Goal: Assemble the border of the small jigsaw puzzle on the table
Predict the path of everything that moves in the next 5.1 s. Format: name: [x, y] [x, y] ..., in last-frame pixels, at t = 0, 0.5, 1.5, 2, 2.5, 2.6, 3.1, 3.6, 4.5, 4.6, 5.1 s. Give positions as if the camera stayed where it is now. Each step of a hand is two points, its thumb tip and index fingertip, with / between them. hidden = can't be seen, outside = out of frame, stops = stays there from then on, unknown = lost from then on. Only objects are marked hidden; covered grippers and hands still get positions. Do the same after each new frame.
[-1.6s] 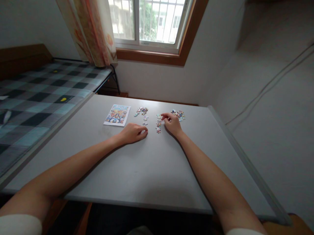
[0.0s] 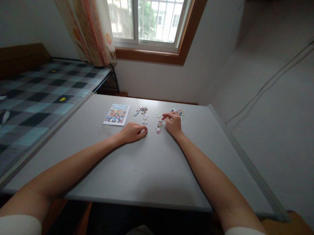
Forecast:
right hand: [168, 117]/[161, 118] [167, 119]/[160, 119] [166, 118]/[161, 118] [165, 119]/[160, 119] [165, 119]/[159, 119] [165, 119]/[160, 119] [165, 119]/[159, 120] [166, 118]/[161, 118] [157, 124]/[161, 123] [157, 124]/[160, 123] [158, 122]/[160, 123]

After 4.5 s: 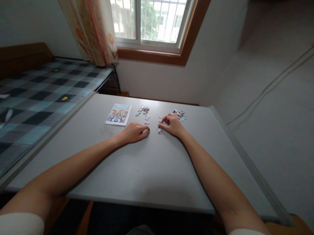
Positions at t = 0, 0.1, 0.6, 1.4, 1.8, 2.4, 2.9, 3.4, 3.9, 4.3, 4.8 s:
pale blue puzzle piece: [138, 114] [138, 114] [138, 114] [138, 114] [139, 115] [141, 117] [145, 121] stops
left hand: [148, 132]/[149, 132] [148, 132]/[149, 132] [148, 133]/[148, 133] [142, 123]/[141, 117] [142, 123]/[140, 117] [142, 123]/[143, 117] [142, 123]/[145, 124] [142, 124]/[145, 124] [142, 125]/[144, 126] [144, 125]/[145, 126] [143, 126]/[143, 128]

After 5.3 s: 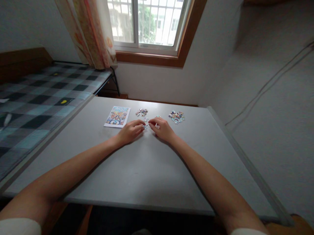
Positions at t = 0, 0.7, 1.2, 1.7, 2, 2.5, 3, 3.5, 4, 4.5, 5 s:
pale blue puzzle piece: [147, 123] [152, 111] [150, 114] stops
left hand: [143, 129]/[143, 131] [147, 129]/[148, 123] [147, 130]/[148, 125] [147, 129]/[148, 123] [146, 129]/[148, 123] [145, 129]/[147, 127] [145, 129]/[147, 127] [145, 129]/[147, 127] [143, 126]/[144, 122] [143, 125]/[141, 116] [143, 125]/[141, 117]
right hand: [150, 124]/[148, 125] [154, 113]/[153, 112] [152, 112]/[151, 112] [154, 112]/[153, 112] [151, 115]/[150, 114] [160, 114]/[157, 111] [160, 118]/[157, 116] stops

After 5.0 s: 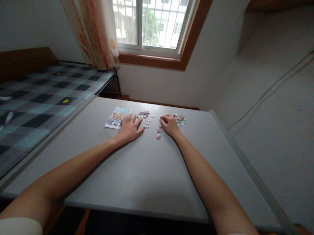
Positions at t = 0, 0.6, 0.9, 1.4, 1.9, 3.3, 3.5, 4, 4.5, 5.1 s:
left hand: [144, 127]/[142, 119] [144, 127]/[142, 118] [144, 127]/[143, 120] [143, 127]/[142, 121] [143, 127]/[143, 121] [146, 133]/[149, 132] stops

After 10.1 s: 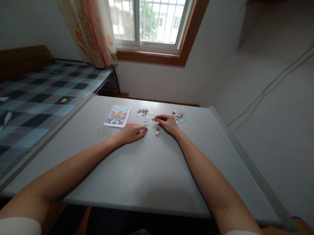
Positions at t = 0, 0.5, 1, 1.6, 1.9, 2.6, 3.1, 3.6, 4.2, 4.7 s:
left hand: [144, 132]/[147, 131] [144, 132]/[147, 131] [144, 132]/[147, 131] [142, 126]/[143, 125] [143, 127]/[145, 125] [143, 127]/[146, 125] [143, 127]/[145, 127] [140, 127]/[144, 127] [142, 127]/[143, 129] [142, 127]/[142, 130]

